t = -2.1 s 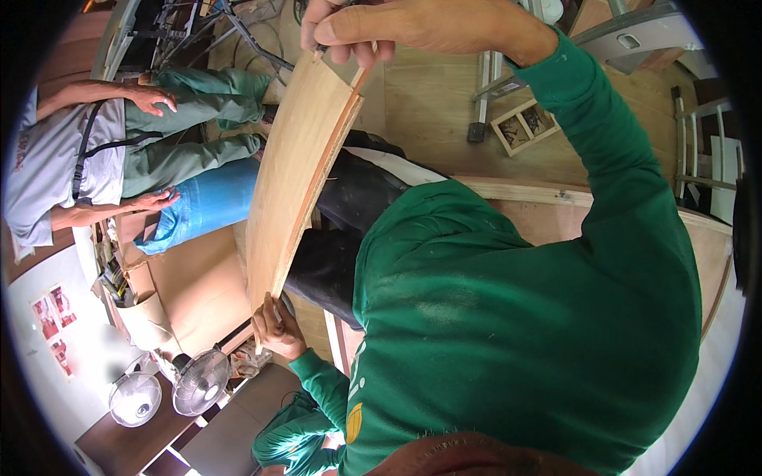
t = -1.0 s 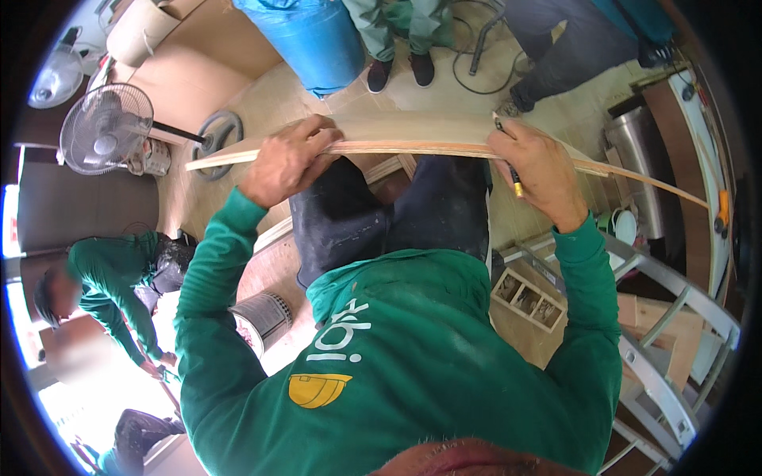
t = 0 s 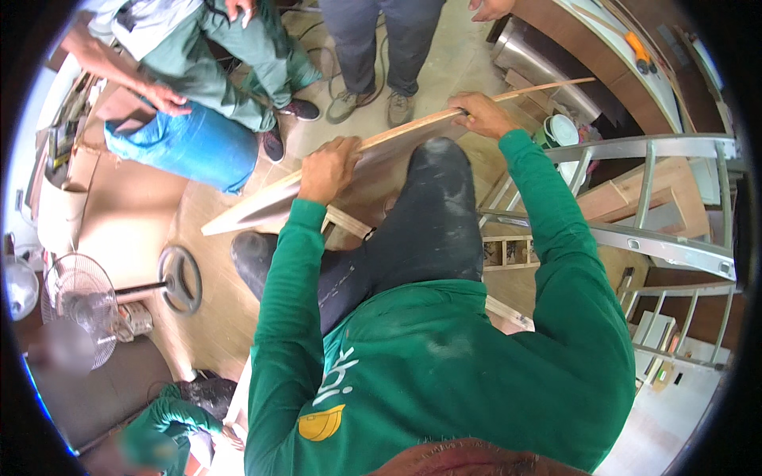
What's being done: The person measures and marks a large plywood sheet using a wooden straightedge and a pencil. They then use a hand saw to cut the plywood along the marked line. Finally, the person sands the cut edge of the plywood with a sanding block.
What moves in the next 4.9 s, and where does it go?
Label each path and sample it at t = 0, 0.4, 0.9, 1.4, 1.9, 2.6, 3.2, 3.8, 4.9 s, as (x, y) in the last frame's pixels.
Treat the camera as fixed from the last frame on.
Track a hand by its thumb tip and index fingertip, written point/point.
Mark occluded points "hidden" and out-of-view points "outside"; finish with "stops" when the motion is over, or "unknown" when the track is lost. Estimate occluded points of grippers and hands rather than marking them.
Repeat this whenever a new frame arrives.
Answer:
large plywood sheet: (363, 173) (359, 165) (356, 169) (337, 180) (484, 121) (497, 132) (496, 123) (475, 131) (563, 138)
long thin wooden strip: (411, 126) (405, 124) (492, 10) (625, 181) (656, 263) (656, 261) (670, 293) (665, 332) (657, 272)
black and yellow pencil: (462, 112) (464, 106) (547, 84) (657, 189) (649, 248) (648, 249) (669, 282) (659, 323) (641, 283)
left hand: (358, 159)/(354, 141) (325, 172)/(304, 140) (351, 181)/(319, 147) (392, 140)/(381, 136) (473, 101)/(461, 92) (488, 115)/(485, 102) (461, 114)/(464, 99) (427, 129)/(422, 118) (535, 162)/(533, 141)
right hand: (456, 122)/(457, 111) (452, 121)/(461, 104) (519, 64)/(526, 67) (688, 214)/(648, 189) (667, 285)/(633, 257) (661, 274)/(633, 254) (679, 311)/(656, 284) (665, 347)/(641, 315) (643, 283)/(623, 278)

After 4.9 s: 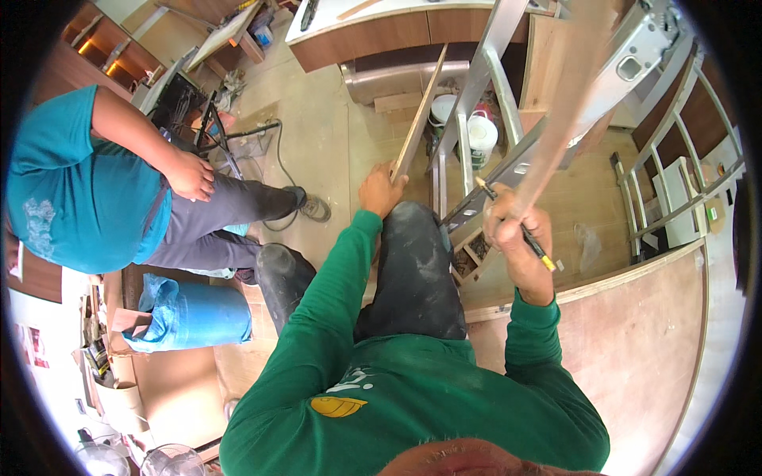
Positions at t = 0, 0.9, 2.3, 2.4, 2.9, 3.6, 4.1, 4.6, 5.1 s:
large plywood sheet: (414, 133) (401, 173) stops
long thin wooden strip: (530, 190) (467, 88) (458, 234) (466, 235) (473, 253) (561, 307) (510, 340) (409, 294) (386, 287)
black and yellow pencil: (514, 223) (467, 101) (490, 265) (530, 288) (562, 323) (676, 360) (652, 346) (459, 286) (425, 286)
left hand: (404, 177)/(393, 161) (366, 258)/(355, 244) (403, 212)/(412, 194) (397, 206)/(405, 189) (399, 214)/(408, 197) (491, 302)/(511, 276) (417, 352)/(432, 324) (397, 314)/(401, 293) (373, 301)/(373, 291)
right hand: (498, 230)/(496, 233) (429, 72)/(476, 92) (493, 261)/(497, 248) (526, 277)/(531, 267) (547, 313)/(560, 304) (676, 346)/(686, 333) (652, 325)/(666, 304) (448, 283)/(442, 269) (416, 283)/(410, 270)

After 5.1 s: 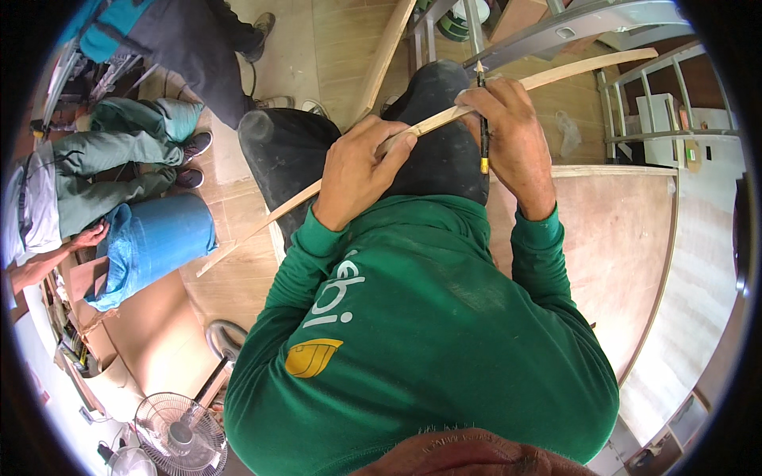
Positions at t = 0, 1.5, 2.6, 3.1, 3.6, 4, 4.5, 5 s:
long thin wooden strip: (429, 124) outside (320, 12) (295, 9) (275, 39) (354, 62) (400, 72) (400, 62)
black and yellow pencil: (483, 121) hidden hidden hidden hidden (477, 91) (444, 95) (438, 83)
metal try square: hidden hidden hidden hidden hidden (416, 49) (378, 62) (368, 51)
left hand: (411, 142)/(406, 132) (224, 63)/(228, 69) (253, 58)/(256, 70) (260, 37)/(261, 40) (276, 46)/(273, 47) (356, 71)/(351, 60) (399, 117)/(377, 74) (392, 107)/(389, 76)

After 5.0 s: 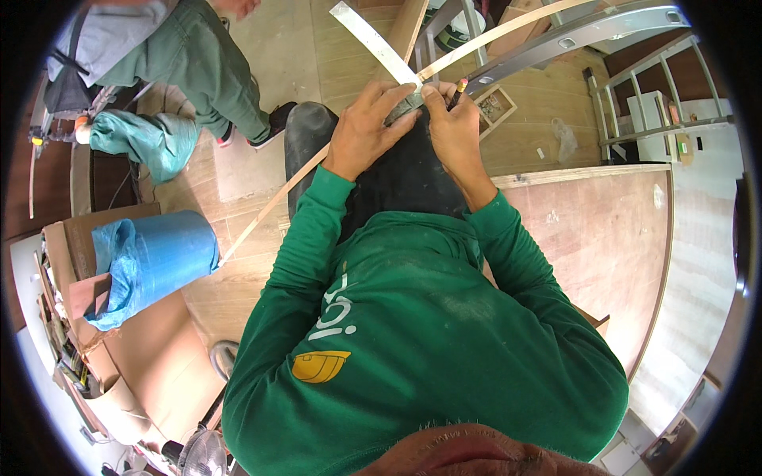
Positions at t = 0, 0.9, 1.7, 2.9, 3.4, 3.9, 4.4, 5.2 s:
long thin wooden strip: (423, 75) (428, 72) (430, 70) (420, 73) (407, 55) (387, 44) (332, 28) (304, 15)
black and yellow pencil: (456, 95) (457, 94) (459, 93) (457, 104) (452, 100) (451, 106) (409, 6) outside
metal try square: (391, 64) (394, 63) (392, 59) (391, 64) (372, 53) (347, 47) outside hidden
left hand: (415, 119)/(412, 88) (416, 119)/(416, 87) (417, 116)/(417, 85) (409, 118)/(411, 87) (399, 103)/(395, 73) (380, 98)/(374, 66) (322, 59)/(312, 43) (282, 67)/(282, 68)
right hand: (428, 89)/(422, 97) (431, 89)/(424, 94) (436, 88)/(427, 93) (436, 97)/(433, 85) (432, 98)/(430, 76) (426, 100)/(428, 92) (385, 2)/(381, 21) outside

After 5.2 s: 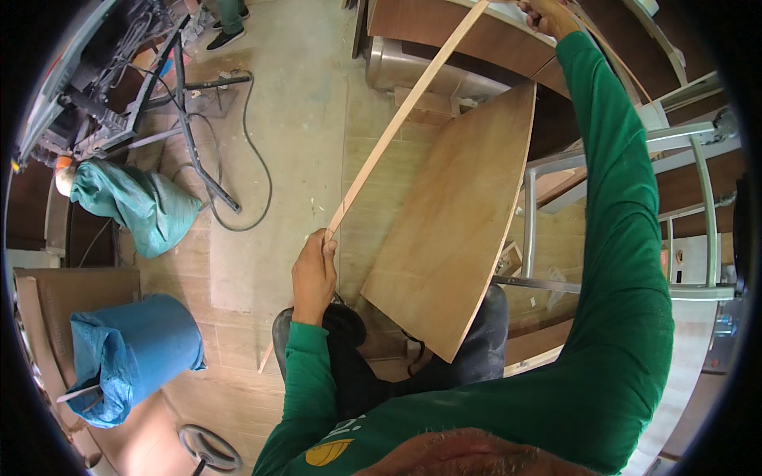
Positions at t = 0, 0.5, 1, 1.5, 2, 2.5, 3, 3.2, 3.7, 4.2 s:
long thin wooden strip: (369, 167) (370, 190) (368, 180) (350, 218) (413, 194) (478, 182) (466, 181) (437, 179) (466, 211) (492, 218)
left hand: (331, 241)/(327, 234) (332, 245)/(328, 237) (337, 240)/(333, 232) (341, 244)/(337, 232) (420, 230)/(406, 198) (501, 194)/(487, 158) (483, 191)/(476, 169) (456, 196)/(450, 180) (472, 235)/(461, 215) (496, 249)/(478, 226)
right hand: outside/(531, 6) (536, 3)/(541, 2) (536, 12)/(552, 6) (517, 299)/(534, 281) (464, 338)/(488, 312) stops

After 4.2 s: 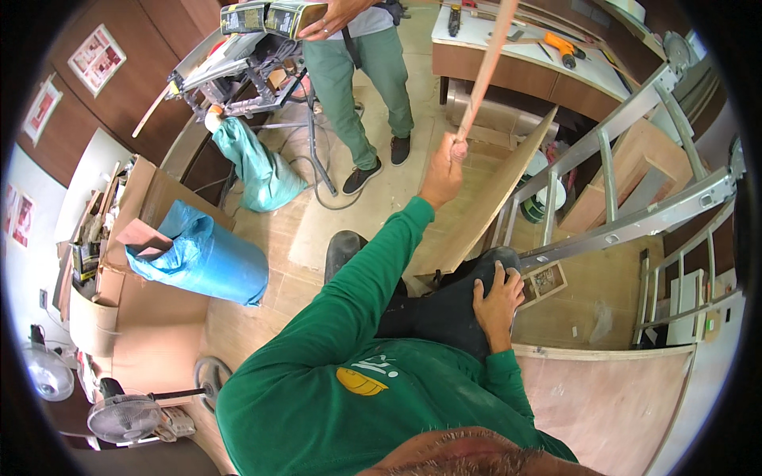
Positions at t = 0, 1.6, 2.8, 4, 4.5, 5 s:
long thin wooden strip: (462, 133) (431, 85) (425, 35) (435, 36) (429, 65) (418, 117)
yellow and black hand saw: (620, 74) (620, 74) (620, 74) hidden hidden (675, 97)
left hand: (462, 145)/(461, 146) (437, 79)/(433, 83) (430, 39)/(426, 44) (440, 43)/(432, 44) unknown
right hand: (480, 283)/(501, 263) (507, 329)/(506, 331) (522, 20)/(527, 23) (540, 14)/(536, 8) unknown

